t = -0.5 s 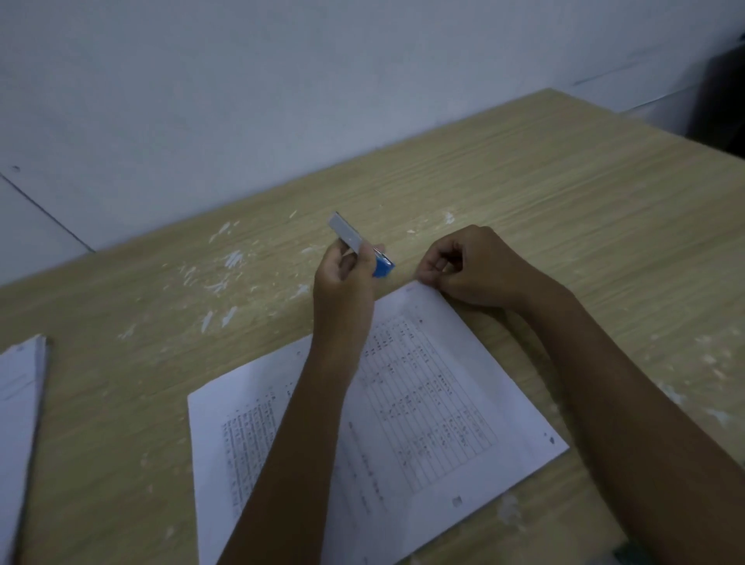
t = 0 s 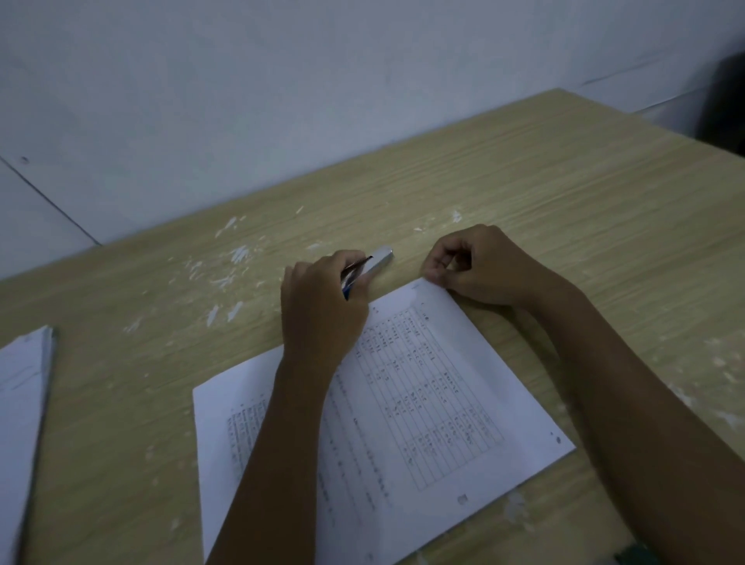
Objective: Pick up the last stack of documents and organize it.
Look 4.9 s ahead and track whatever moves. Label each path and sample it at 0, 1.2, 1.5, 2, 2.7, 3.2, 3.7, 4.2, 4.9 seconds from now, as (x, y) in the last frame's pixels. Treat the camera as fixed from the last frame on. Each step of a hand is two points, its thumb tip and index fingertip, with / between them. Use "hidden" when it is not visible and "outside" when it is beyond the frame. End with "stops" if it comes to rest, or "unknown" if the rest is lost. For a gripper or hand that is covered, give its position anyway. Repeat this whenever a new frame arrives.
thin white document with handwritten table: (367, 422) (364, 426) (364, 429) (365, 429) (366, 424) (354, 402) (328, 371) (205, 375) outside
left hand: (364, 270)/(363, 250) (426, 310)/(410, 306) (419, 311)/(407, 306) (414, 307)/(405, 300) (398, 283)/(391, 289) (360, 247)/(358, 252) (162, 243)/(184, 243) (92, 354)/(88, 328) outside
right hand: (426, 274)/(426, 274) (423, 278)/(427, 264) (425, 298)/(426, 276) (429, 294)/(427, 281) (422, 268)/(426, 284) (434, 234)/(429, 261) (443, 229)/(376, 271) (266, 319)/(262, 294) outside

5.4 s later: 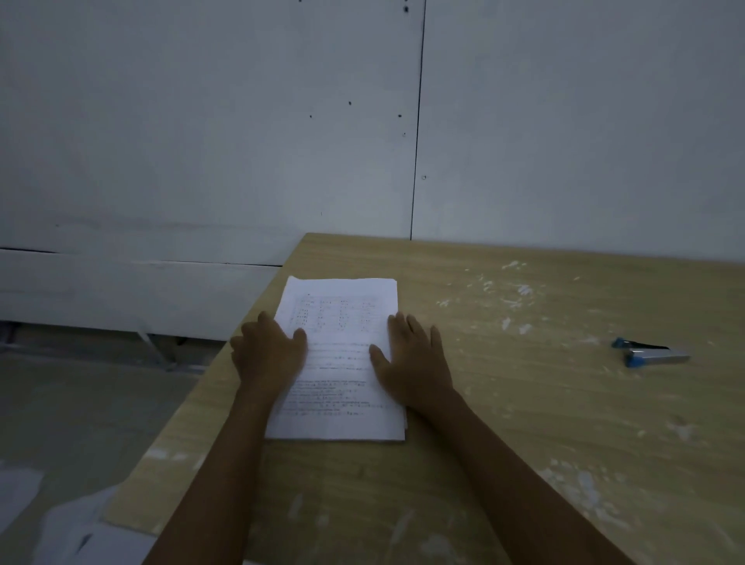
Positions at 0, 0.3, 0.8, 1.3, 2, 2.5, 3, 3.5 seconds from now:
blue and silver stapler: (656, 356) (656, 356) (656, 356) (656, 356) (656, 356) (656, 356) (656, 356) (640, 354)
thin white document with handwritten table: (340, 356) (338, 354) (362, 251) (361, 249) (356, 288) (349, 285) stops
thick stack of white papers: (340, 363) (335, 361) (359, 254) (359, 251) (356, 291) (349, 289) stops
left hand: (300, 329)/(269, 328) (281, 321)/(275, 309) (285, 226)/(289, 207) (288, 249)/(291, 233) (305, 260)/(307, 267) (411, 299)/(400, 272) (488, 344)/(483, 317) (528, 361)/(489, 326)
right hand: (374, 345)/(392, 318) (373, 343)/(391, 313) (412, 236)/(419, 225) (412, 268)/(414, 260) (383, 283)/(395, 292) (449, 304)/(454, 290) (512, 352)/(506, 332) (635, 355)/(633, 364)

